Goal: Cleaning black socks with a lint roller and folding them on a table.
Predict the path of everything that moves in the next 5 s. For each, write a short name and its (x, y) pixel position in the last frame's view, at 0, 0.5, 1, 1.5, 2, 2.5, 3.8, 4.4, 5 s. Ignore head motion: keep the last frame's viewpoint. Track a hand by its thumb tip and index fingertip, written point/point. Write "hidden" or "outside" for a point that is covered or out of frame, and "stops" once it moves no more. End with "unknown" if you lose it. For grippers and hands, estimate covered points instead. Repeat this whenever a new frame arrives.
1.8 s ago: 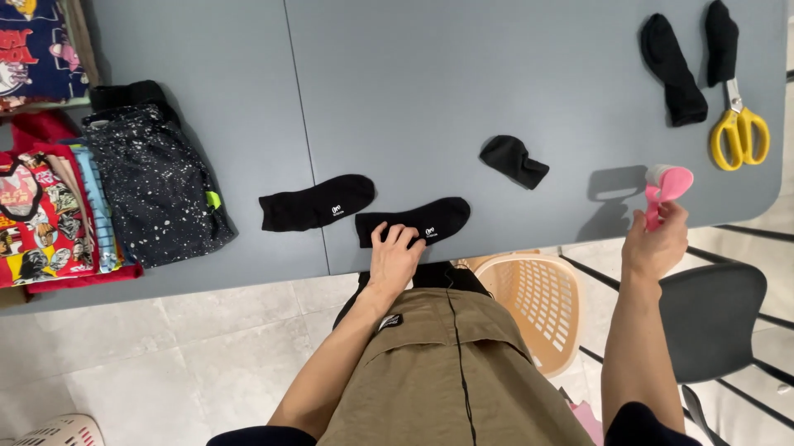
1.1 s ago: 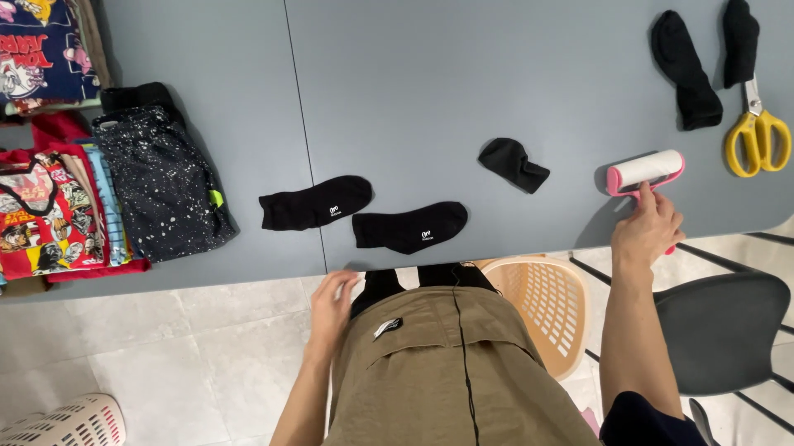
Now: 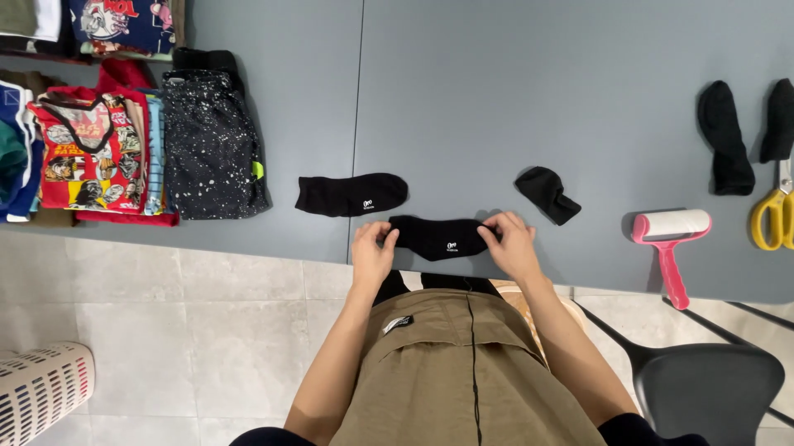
black sock with white logo: (439, 237) (409, 255) (395, 255) (399, 263) (395, 267) (363, 238) (341, 196) (344, 190) (347, 168)
left hand: (398, 232)/(392, 230) (414, 271)/(417, 263) (374, 269)/(376, 270) (379, 283)/(360, 275) (394, 283)/(386, 249) (345, 224)/(351, 227) (294, 192)/(285, 180) (320, 205)/(324, 185) (366, 182)/(374, 153)
right hand: (479, 229)/(487, 228) (422, 272)/(420, 215) (405, 267)/(409, 270) (420, 274)/(420, 276) (419, 269)/(425, 268) (379, 272)/(379, 233) (373, 188)/(384, 177) (357, 208)/(354, 193) (567, 209)/(570, 197)

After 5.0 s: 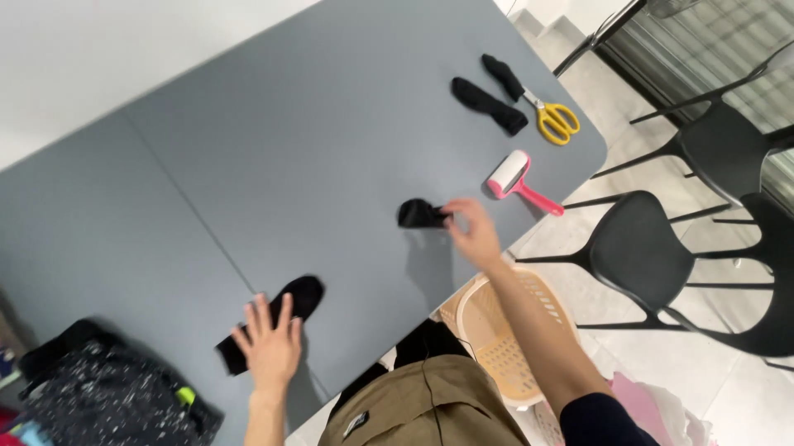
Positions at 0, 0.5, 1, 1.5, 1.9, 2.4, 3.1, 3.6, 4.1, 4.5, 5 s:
black sock with white logo: (273, 322) (246, 308) (231, 294) stops
black sock: (488, 105) (488, 105) (451, 189) (397, 293) (393, 312) (399, 316) (404, 316) (456, 391) (489, 403) (555, 371) (532, 376)
left hand: (298, 321)/(285, 294) (316, 290)/(280, 277) (463, 209)/(438, 186) (374, 295)/(384, 293) (374, 320)/(363, 323) (376, 321)/(377, 306) (381, 312)/(386, 306) (458, 359)/(463, 353) (471, 395)/(469, 385) (493, 408)/(486, 399) (526, 427)/(509, 402)
right hand: (449, 219)/(443, 210) (513, 130)/(512, 116) (460, 200)/(456, 178) (412, 269)/(396, 266) (393, 332)/(386, 313) (402, 329)/(414, 317) (412, 310)/(416, 308) (472, 424)/(450, 387) (499, 422)/(493, 416) (579, 398)/(552, 354) (533, 399)/(544, 393)

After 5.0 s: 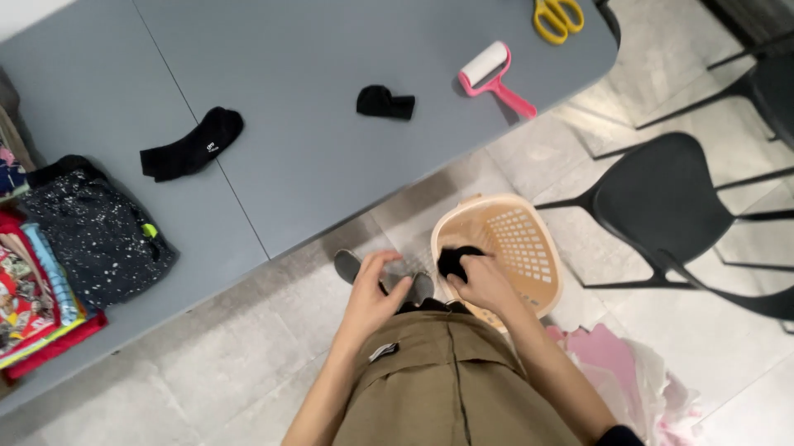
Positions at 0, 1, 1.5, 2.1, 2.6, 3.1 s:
black sock: (457, 261) (406, 259) (381, 231) (345, 234) (281, 211) (291, 215)
left hand: (410, 279)/(401, 257) (414, 279)/(405, 217) (330, 210)/(328, 221) (284, 254)/(285, 274) (248, 253)/(228, 236) (274, 255)/(272, 244)
right hand: (449, 280)/(463, 278) (406, 275)/(399, 259) (411, 229)/(401, 209) (391, 204)/(391, 202) (319, 182)/(320, 173) (331, 205)/(333, 205)

